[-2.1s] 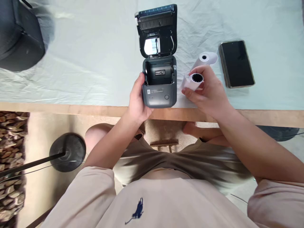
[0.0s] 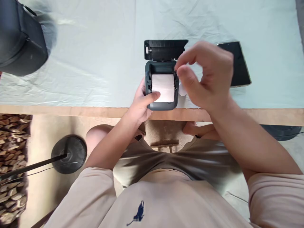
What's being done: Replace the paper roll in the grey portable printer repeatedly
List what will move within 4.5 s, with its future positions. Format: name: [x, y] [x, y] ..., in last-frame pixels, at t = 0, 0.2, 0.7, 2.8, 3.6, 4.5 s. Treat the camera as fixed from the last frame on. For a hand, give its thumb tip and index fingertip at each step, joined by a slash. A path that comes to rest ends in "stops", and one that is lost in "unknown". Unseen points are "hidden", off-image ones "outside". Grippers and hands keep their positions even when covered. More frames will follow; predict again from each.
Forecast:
white paper roll with wide black core: [182, 88] [182, 88] [182, 88] [182, 88] [197, 69] [183, 71]
white paper roll with narrow core: [162, 82] hidden hidden [197, 67] hidden hidden
left hand: [164, 91]/[157, 77] [165, 97]/[146, 65] [148, 76]/[158, 83] [147, 73]/[164, 78] [145, 73]/[163, 76] [149, 73]/[166, 77]
right hand: [179, 67]/[176, 79] [187, 64]/[185, 51] [164, 90]/[158, 73] [191, 78]/[192, 63] [189, 77]/[196, 59] [182, 81]/[171, 58]

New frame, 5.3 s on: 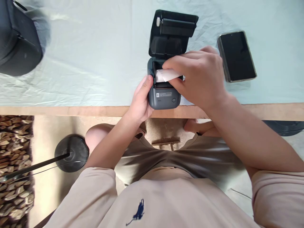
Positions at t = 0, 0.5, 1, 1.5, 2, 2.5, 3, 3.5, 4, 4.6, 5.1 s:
grey portable printer: [164, 82] [161, 79] [163, 78] [159, 82] [159, 83] [166, 82] [169, 84] [159, 78] stops
white paper roll with wide black core: [167, 75] [162, 78] [164, 79] [165, 79] [166, 79] [168, 79] [173, 85] [205, 60] [194, 81] stops
white paper roll with narrow core: hidden hidden hidden [202, 58] [202, 58] [202, 58] [202, 58] [202, 58] [202, 58] [203, 56] [221, 40]
left hand: [151, 70]/[162, 76] [162, 89]/[158, 76] [165, 97]/[158, 79] [145, 72]/[160, 76] [144, 75]/[158, 77] [154, 72]/[167, 75] [160, 77]/[167, 77] [141, 68]/[158, 73] [139, 69]/[156, 72] stops
right hand: [171, 71]/[167, 78] [168, 80]/[165, 76] [183, 43]/[181, 21] [156, 85]/[160, 53] [166, 94]/[157, 56] [182, 59]/[187, 52] [172, 86]/[174, 79] [187, 74]/[196, 61] [195, 86]/[192, 71] [195, 64]/[200, 45] [226, 29]/[228, 14]

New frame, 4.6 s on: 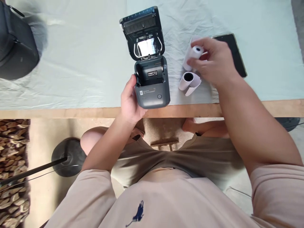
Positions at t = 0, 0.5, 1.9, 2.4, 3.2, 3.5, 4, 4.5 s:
grey portable printer: [152, 79] [152, 80] [159, 83] [159, 83] [159, 82] [158, 85] [157, 89] [158, 86]
white paper roll with narrow core: [193, 57] [209, 42] [163, 70] [162, 74] [160, 83] hidden hidden hidden
left hand: [132, 71]/[149, 73] [134, 71]/[150, 73] [144, 72]/[156, 76] [146, 73]/[157, 77] [161, 96]/[153, 74] [152, 84]/[153, 73] [145, 74]/[156, 78] [139, 76]/[149, 80]
right hand: [188, 65]/[192, 47] [214, 32]/[216, 18] [172, 73]/[159, 70] [167, 75]/[162, 77] [180, 42]/[181, 8] [164, 78]/[158, 63] [156, 89]/[145, 71] [166, 91]/[152, 71]

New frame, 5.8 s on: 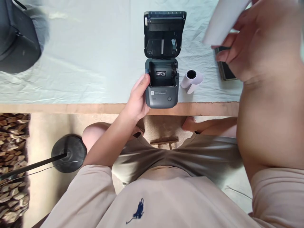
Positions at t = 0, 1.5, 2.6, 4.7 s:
white paper roll with wide black core: [190, 79] [193, 49] [164, 81] hidden
left hand: [147, 70]/[159, 72] [151, 70]/[158, 68] [163, 83]/[157, 73] [143, 67]/[155, 70]

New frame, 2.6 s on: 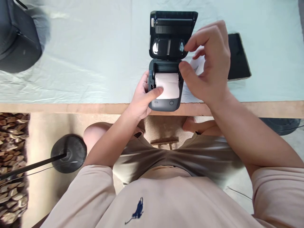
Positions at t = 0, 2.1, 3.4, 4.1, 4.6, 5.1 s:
grey portable printer: [165, 82] [164, 83] [168, 84] [155, 74] [159, 75] [160, 79]
white paper roll with wide black core: [167, 81] hidden [173, 79] [192, 72] [187, 81] [187, 81]
white paper roll with narrow core: [198, 66] [198, 66] [198, 66] [198, 66] [198, 66] [209, 41]
left hand: [166, 83]/[160, 73] [145, 66]/[157, 70] [157, 71]/[164, 71] [135, 66]/[154, 68] [139, 66]/[157, 69] [143, 69]/[159, 72]

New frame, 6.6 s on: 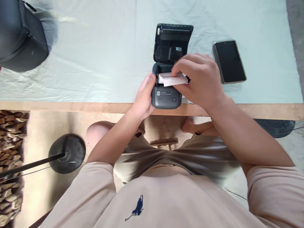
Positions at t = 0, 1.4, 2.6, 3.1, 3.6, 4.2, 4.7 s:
grey portable printer: [167, 85] [167, 87] hidden hidden [165, 76] stops
white paper roll with narrow core: [172, 79] hidden [167, 72] [172, 79] [182, 73] [197, 66] [197, 66]
left hand: [152, 69]/[161, 75] [165, 81]/[164, 78] unknown
right hand: [174, 78]/[174, 80] [170, 92]/[163, 73] [175, 68]/[172, 68] [169, 84]/[168, 75] unknown

